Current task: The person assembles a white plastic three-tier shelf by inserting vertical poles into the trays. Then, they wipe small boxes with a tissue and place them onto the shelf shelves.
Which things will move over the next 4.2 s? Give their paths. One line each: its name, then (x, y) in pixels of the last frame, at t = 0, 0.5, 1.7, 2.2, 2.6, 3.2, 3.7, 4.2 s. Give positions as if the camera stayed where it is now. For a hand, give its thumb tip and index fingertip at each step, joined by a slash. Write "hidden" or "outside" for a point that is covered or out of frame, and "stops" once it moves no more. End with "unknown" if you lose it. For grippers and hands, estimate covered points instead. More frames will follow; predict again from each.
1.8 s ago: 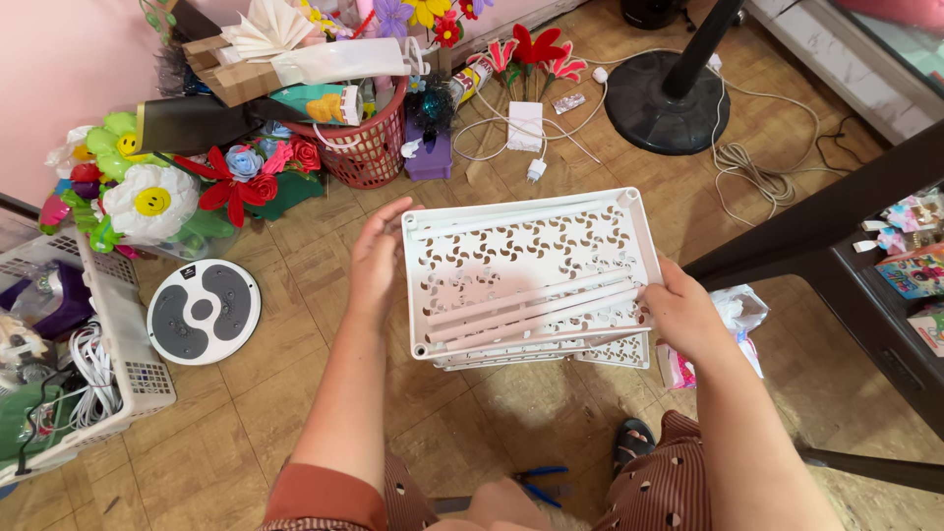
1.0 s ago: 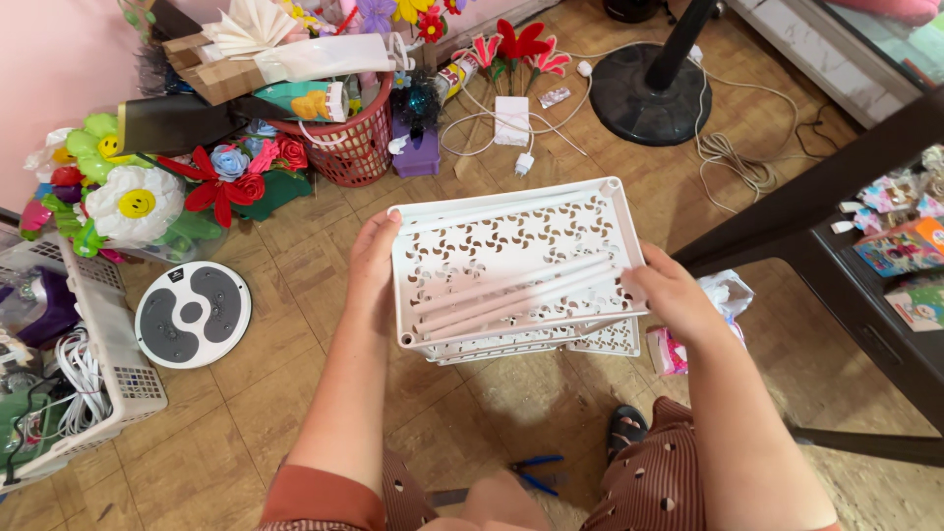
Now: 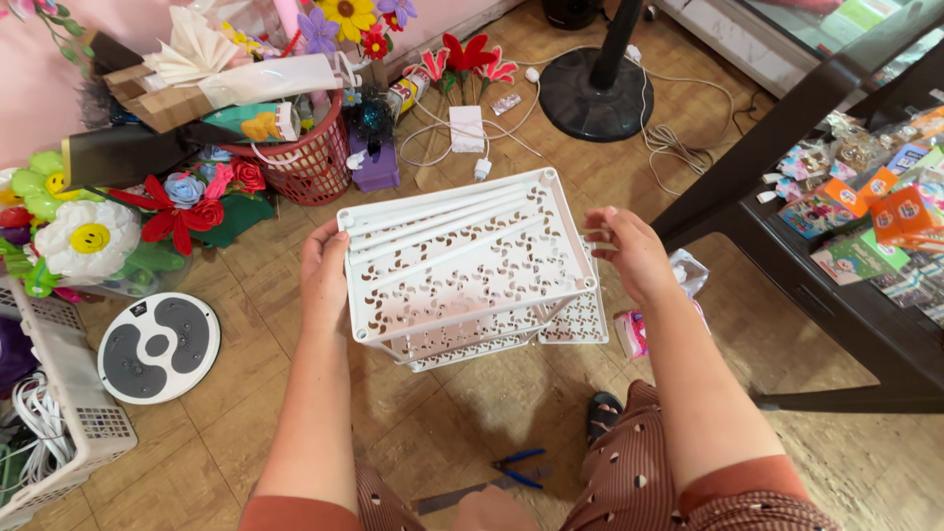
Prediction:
white plastic tiered shelf: (466, 271) (473, 273) (474, 279) (466, 287) (466, 287) (499, 269) (478, 273) (483, 272)
left hand: (342, 234)/(342, 222) (344, 239)/(355, 226) (365, 273)/(359, 257) (329, 275)/(335, 261) (346, 276)/(351, 278) (412, 276)/(404, 266) (406, 279)/(400, 267) (389, 287)/(389, 278)
right hand: (612, 214)/(592, 216) (561, 185)/(548, 193) (620, 211)/(613, 251) (614, 207)/(621, 249) (600, 208)/(609, 252) (383, 128)/(405, 180) (491, 62)/(506, 102) (570, 103)/(582, 143)

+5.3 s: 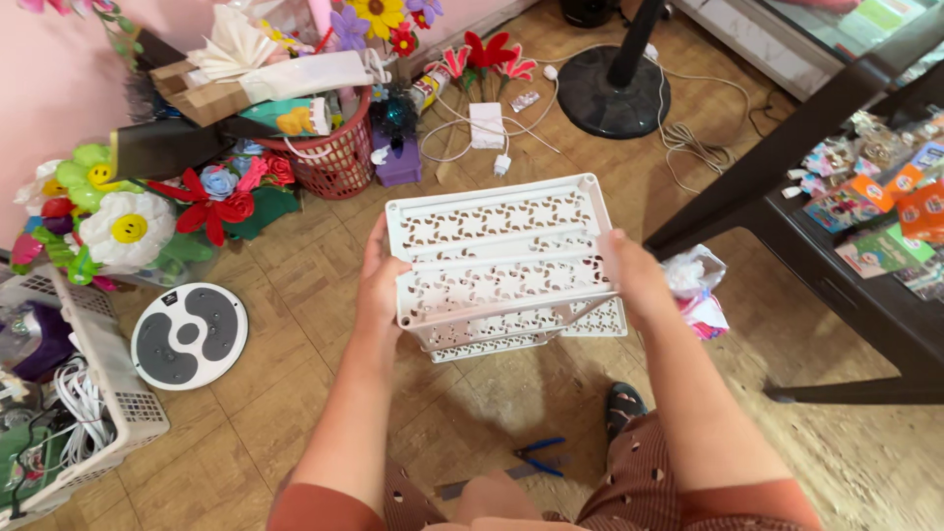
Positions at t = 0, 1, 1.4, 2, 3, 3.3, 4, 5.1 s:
white plastic tiered shelf: (501, 265) (495, 257) (494, 255) (494, 262) (506, 267) (509, 266) (509, 262) (484, 275)
white plastic pole: hidden (504, 269) (504, 269) (480, 270) (484, 211) (449, 212) (387, 230) (357, 248)
white plastic pole: hidden hidden hidden hidden hidden hidden (537, 250) (475, 264)
left hand: (405, 264)/(391, 212) (398, 256)/(400, 243) (389, 256)/(368, 230) (398, 275)/(391, 254) (401, 301)/(398, 277) (400, 301)/(405, 282) (402, 302)/(403, 281) (403, 283)/(404, 267)
right hand: (622, 231)/(597, 242) (605, 221)/(591, 232) (601, 223)/(603, 211) (548, 269)/(545, 250) (440, 255)/(437, 252) (420, 271)/(425, 261) (417, 289)/(422, 269) (538, 260)/(539, 246)

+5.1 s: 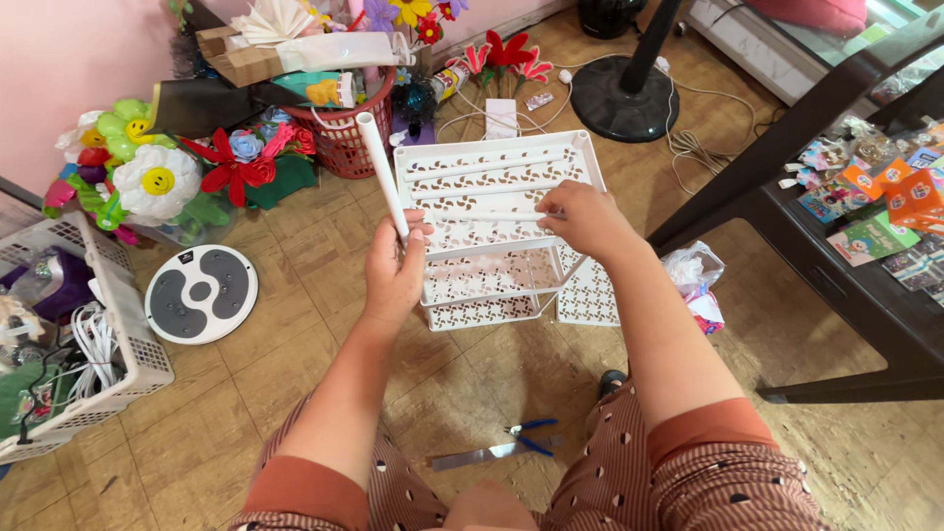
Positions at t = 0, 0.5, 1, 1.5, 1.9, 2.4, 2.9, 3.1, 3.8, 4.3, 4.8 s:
white plastic tiered shelf: (494, 229) (501, 225) (505, 226) (501, 234) (498, 227) (495, 232) (510, 210) stops
white plastic pole: (487, 217) (699, 127) (710, 138) (669, 164) (690, 140) stops
white plastic pole: (487, 190) (487, 190) (487, 190) (487, 190) (487, 190) (496, 217) (800, 83) (717, 96) (647, 43) (636, 48) (643, 52)
white plastic pole: (484, 168) (484, 168) (484, 168) (484, 168) (484, 168) (484, 168) (484, 168) (484, 168) (501, 169) (485, 122) (330, 88)
left hand: (419, 233)/(420, 218) (422, 235)/(424, 221) (423, 236)/(423, 222) (419, 239)/(419, 225) (422, 233)/(423, 224) (421, 230)/(424, 223) (366, 227)/(398, 211) (377, 196)/(385, 194) (465, 205)/(461, 188) (444, 171)/(441, 160) (379, 150)/(378, 143)
right hand: (544, 223)/(546, 210) (655, 142)/(655, 172) (658, 146)/(656, 187) (620, 166)/(615, 197) (575, 205)/(577, 189) (512, 221)/(511, 209) (768, 108)/(776, 101) (677, 122)/(687, 119) (614, 116)/(617, 108) (603, 122)/(604, 116) (600, 128)/(602, 122)

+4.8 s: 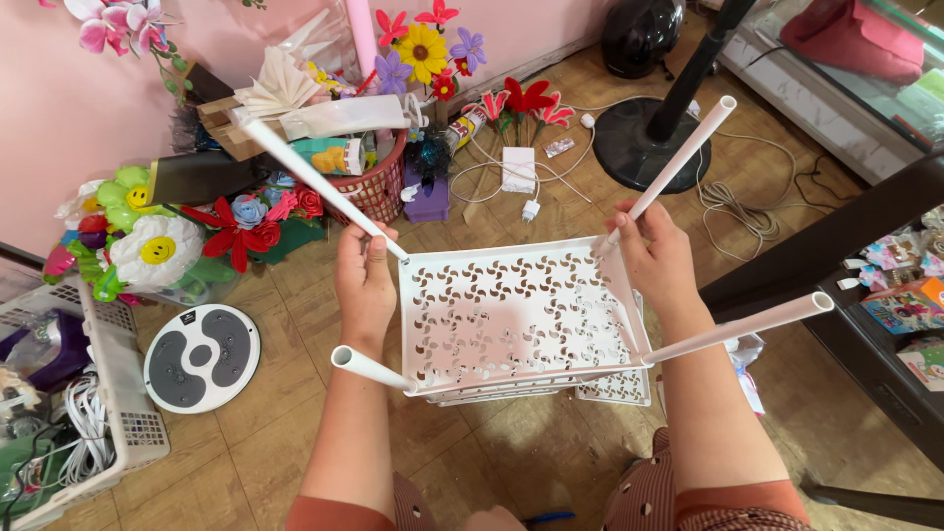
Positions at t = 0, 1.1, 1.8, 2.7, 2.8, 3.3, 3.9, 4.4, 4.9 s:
white perforated plastic tray: (618, 385) (618, 385) (618, 385) (618, 385) (618, 385) (629, 330) (765, 315) outside (692, 302)
white plastic pole: (667, 174) (665, 175) (645, 252) stops
white plastic pole: (325, 189) (377, 193) (387, 206) stops
left hand: (379, 238)/(380, 229) (400, 246)/(403, 238) (338, 309)/(393, 308) (335, 319)/(351, 311) (325, 319)/(341, 314) (303, 318)/(322, 319) (288, 352)/(309, 345) (296, 304)/(308, 281) (327, 160)/(356, 159)
right hand: (619, 217)/(622, 208) (618, 217)/(620, 216) (794, 236)/(693, 254) (609, 349)/(610, 348) (591, 366)/(591, 366) (566, 371)/(576, 365) (686, 298)/(706, 307) (902, 364)/outside (781, 286)/(822, 236)

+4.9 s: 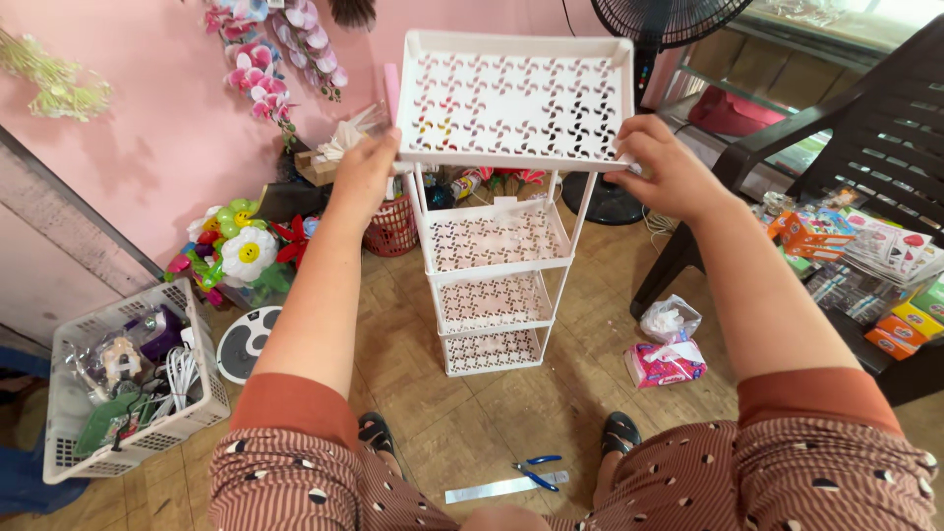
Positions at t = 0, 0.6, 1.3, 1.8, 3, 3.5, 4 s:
white plastic tiered shelf: (494, 277) (494, 277) (494, 277) (494, 277) (494, 265) (490, 259) (494, 251)
white perforated plastic tray: (516, 103) (518, 109) (519, 118) (517, 121) (508, 124) (502, 126) (506, 132)
left hand: (393, 133)/(402, 145) (397, 155)/(410, 168) (396, 158)/(412, 172) (394, 161)/(408, 170) (395, 160)/(409, 169) (370, 126)/(390, 135) (402, 115)/(420, 121)
right hand: (611, 179)/(618, 148) (601, 172)/(605, 149) (596, 175)/(598, 153) (594, 175)/(597, 151) (607, 136)/(591, 137) (616, 129)/(595, 132) (587, 92)/(570, 114)

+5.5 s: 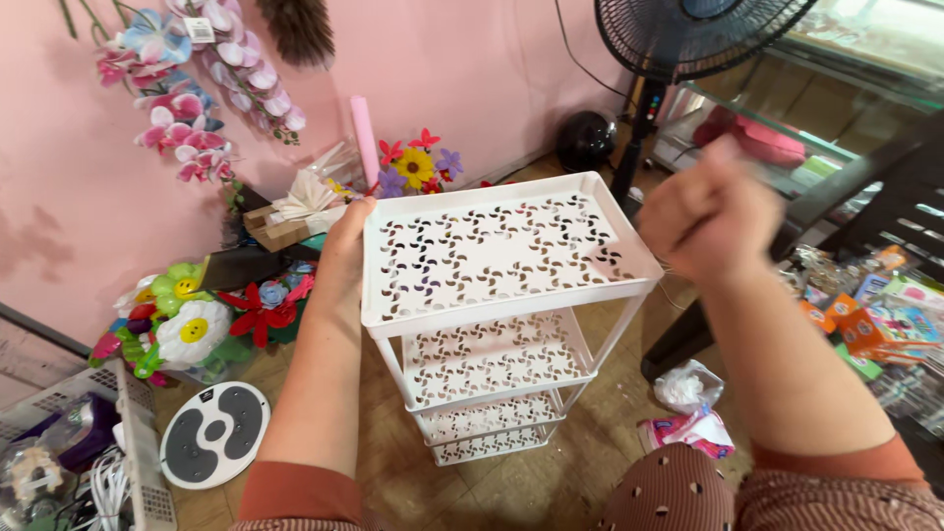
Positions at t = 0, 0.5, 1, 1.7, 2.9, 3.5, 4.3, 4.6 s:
white plastic tiered shelf: (494, 351) (498, 359) (498, 359) (498, 359) (495, 310) (490, 278) (485, 258) (485, 258)
white perforated plastic tray: (501, 251) (507, 257) (507, 257) (507, 257) (491, 178) (480, 177) (471, 157) (471, 157)
left hand: (371, 201)/(399, 205) (359, 173)/(341, 153) (442, 255)/(419, 179) (400, 183)/(386, 162) (428, 379)/(422, 364) (440, 348)/(433, 334) (478, 352)/(423, 326) (544, 374)/(547, 335)
right hand: (712, 146)/(714, 217) (657, 180)/(678, 235) (662, 182)/(683, 236) (649, 199)/(657, 243) (579, 331)/(577, 321) (565, 297)/(569, 274) (556, 301)/(578, 256) (552, 313)/(576, 269)

